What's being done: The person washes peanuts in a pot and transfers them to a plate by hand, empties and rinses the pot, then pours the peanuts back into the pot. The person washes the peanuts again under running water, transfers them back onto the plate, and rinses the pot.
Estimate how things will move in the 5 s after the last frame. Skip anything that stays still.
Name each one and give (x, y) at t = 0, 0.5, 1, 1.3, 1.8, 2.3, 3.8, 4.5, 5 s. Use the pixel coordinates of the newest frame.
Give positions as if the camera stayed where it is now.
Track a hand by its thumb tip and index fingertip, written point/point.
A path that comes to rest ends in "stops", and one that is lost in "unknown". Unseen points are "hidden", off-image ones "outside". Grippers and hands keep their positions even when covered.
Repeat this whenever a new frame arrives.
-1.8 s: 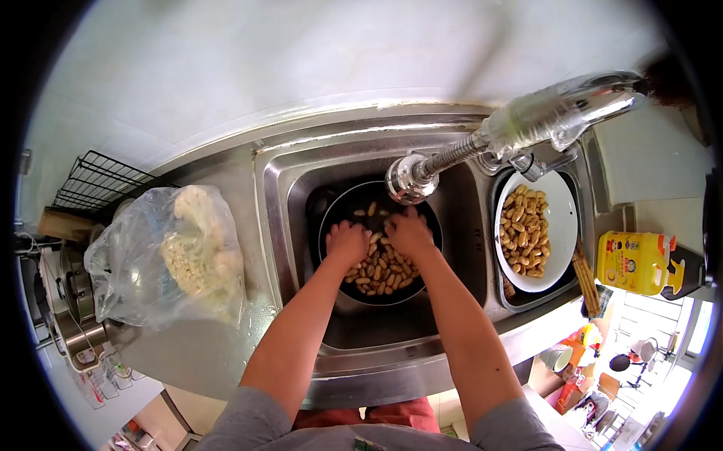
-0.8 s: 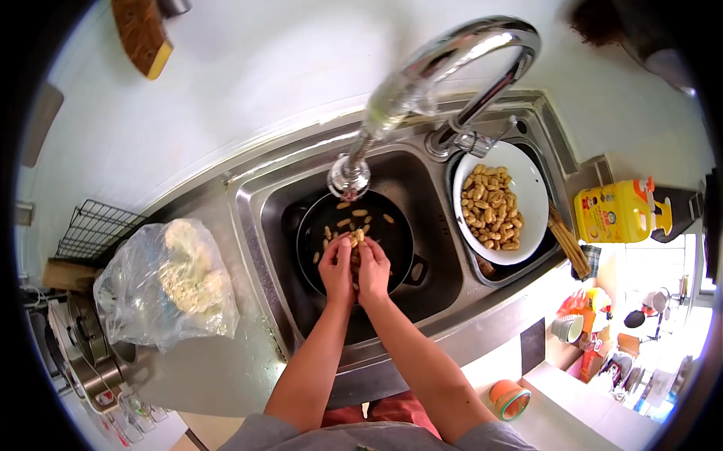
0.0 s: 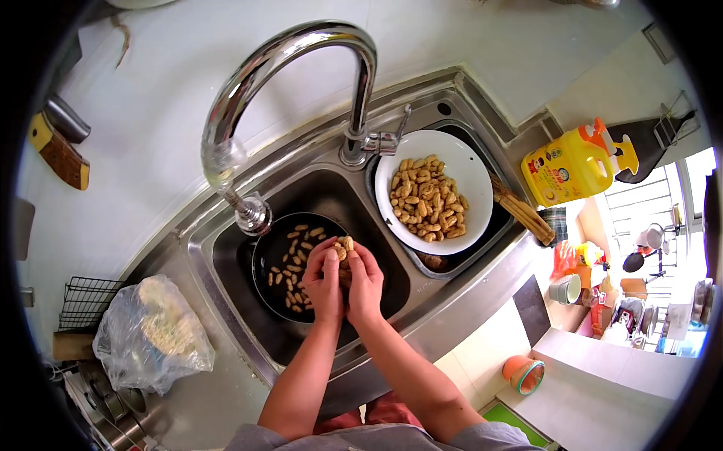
handful of peanuts: (343, 258) (434, 207) (431, 205) hidden hidden hidden hidden hidden hidden
handful of peanuts: (294, 274) (294, 274) (294, 274) (294, 274) (294, 274) (311, 270) (315, 287) (327, 265) (434, 210)
left hand: (331, 252)/(337, 246) (417, 187)/(425, 186) (381, 166)/(404, 162) (380, 164)/(406, 162) (318, 226)/(342, 224) (279, 255)/(273, 237) (290, 272)/(293, 267) (307, 255)/(321, 246) (405, 183)/(426, 177)
right hand: (353, 252)/(347, 244) (454, 201)/(445, 190) (481, 205)/(464, 196) (422, 224)/(412, 205) (408, 239)/(402, 227) (307, 244)/(300, 229) (301, 268)/(305, 274) (337, 248)/(337, 248) (465, 195)/(446, 193)

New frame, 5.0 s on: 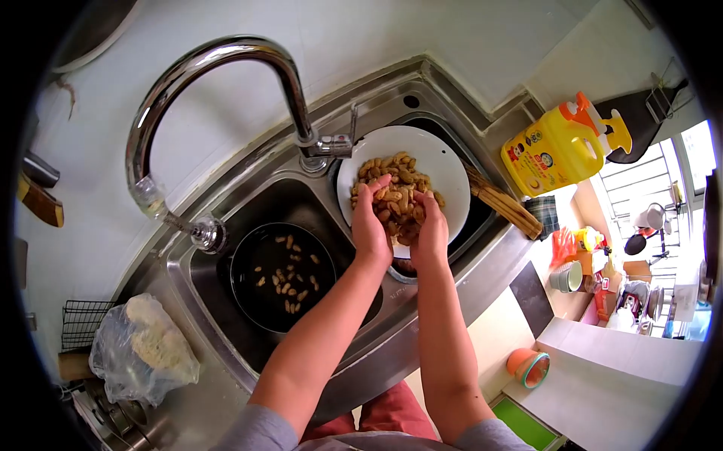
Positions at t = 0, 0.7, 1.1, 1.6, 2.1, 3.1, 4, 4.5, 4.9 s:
handful of peanuts: (400, 212) (386, 204) hidden hidden hidden hidden hidden hidden hidden
handful of peanuts: (288, 278) (288, 278) (288, 278) (288, 278) (263, 268) (300, 305) (285, 286) (389, 218) (395, 215)
left hand: (361, 187)/(385, 177) (310, 207)/(334, 194) (264, 277)/(272, 269) (249, 283)/(250, 278) (247, 263)/(256, 258) (278, 297)/(289, 292) (252, 284)/(273, 265) (338, 208)/(382, 190) (322, 203)/(355, 183)
right hand: (432, 193)/(412, 192) (413, 217)/(410, 201) (390, 228)/(388, 211) (297, 260)/(296, 241) (254, 257)/(258, 253) (286, 293)/(288, 295) (289, 273)/(285, 264) (402, 217)/(401, 194) (436, 218)/(422, 199)

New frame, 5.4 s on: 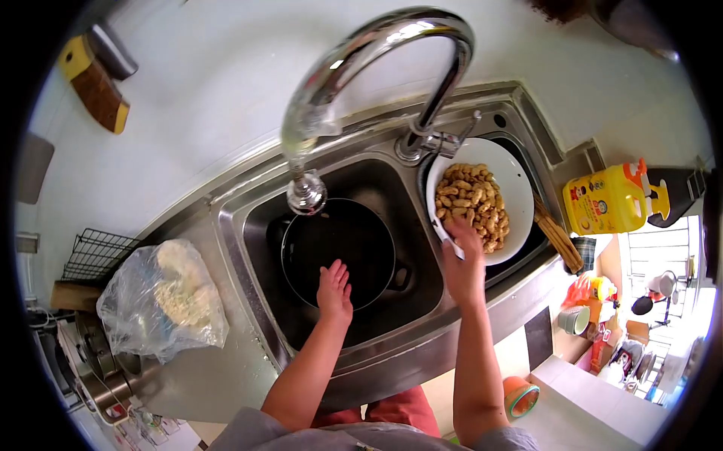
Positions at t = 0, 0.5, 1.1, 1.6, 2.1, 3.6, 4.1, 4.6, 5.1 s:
single peanut: (325, 215) (325, 215) (318, 229) (327, 278) hidden hidden hidden hidden hidden
left hand: (323, 265)/(341, 258) (299, 281)/(304, 279) (299, 292)/(304, 289) (303, 295)/(309, 290) (317, 296)/(317, 291) (337, 302)/(336, 294) (316, 306)/(313, 296) (302, 292)/(306, 290) (301, 285)/(307, 283)
right hand: (447, 243)/(449, 225) (340, 290)/(336, 285) (307, 233)/(308, 229) (315, 286)/(314, 280) (466, 235)/(467, 223) (462, 229)/(465, 205) (444, 250)/(443, 232) (383, 249)/(390, 232) (396, 243)/(396, 222)

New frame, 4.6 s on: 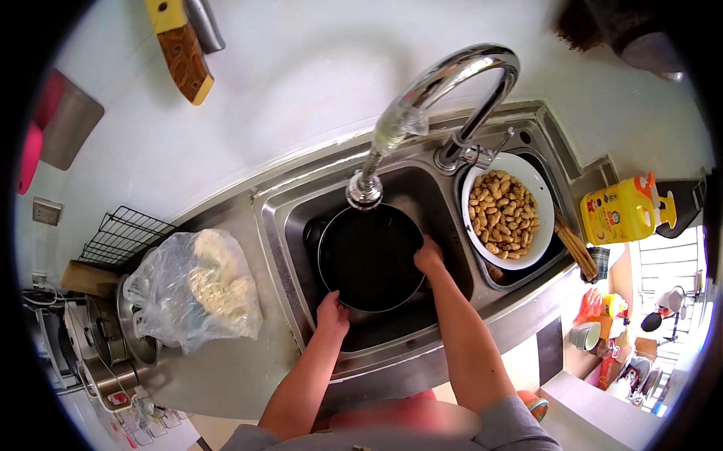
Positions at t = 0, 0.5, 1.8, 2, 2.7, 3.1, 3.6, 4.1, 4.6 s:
black cooking pot: (372, 257) (377, 251) (371, 252) (369, 252) (400, 272) (402, 276) (392, 268) (376, 264) (379, 258)
left hand: (336, 291)/(339, 289) (334, 284)/(340, 282) (342, 292)/(344, 295) (344, 301)/(342, 303) (359, 312)/(358, 297) (353, 312)/(359, 303) (355, 318)/(350, 297) (329, 310)/(319, 280) (333, 304)/(324, 275)
right hand: (415, 253)/(422, 238) (430, 247)/(431, 227) (429, 234)/(422, 214) (429, 231)/(425, 212) (448, 258)/(454, 251) (444, 253)/(448, 253) (456, 267)/(459, 253) (499, 128)/(508, 137) (503, 133)/(498, 158)

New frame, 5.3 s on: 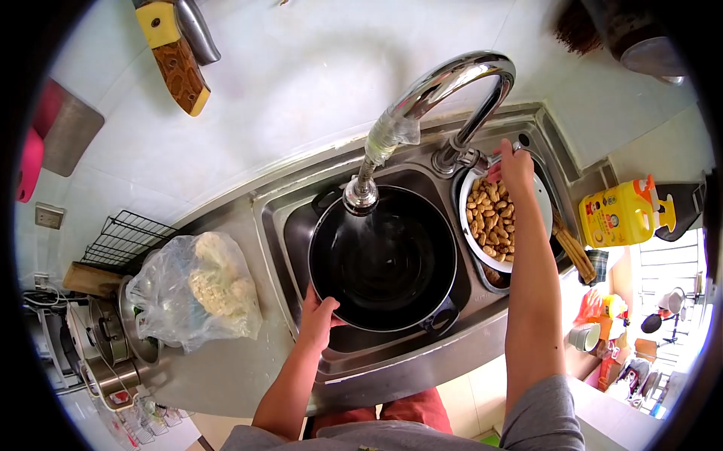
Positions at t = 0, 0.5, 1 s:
black cooking pot: (383, 258) (379, 274) (373, 270)
right hand: (505, 139)/(496, 158) (502, 145)/(503, 162) (490, 160)/(501, 162)

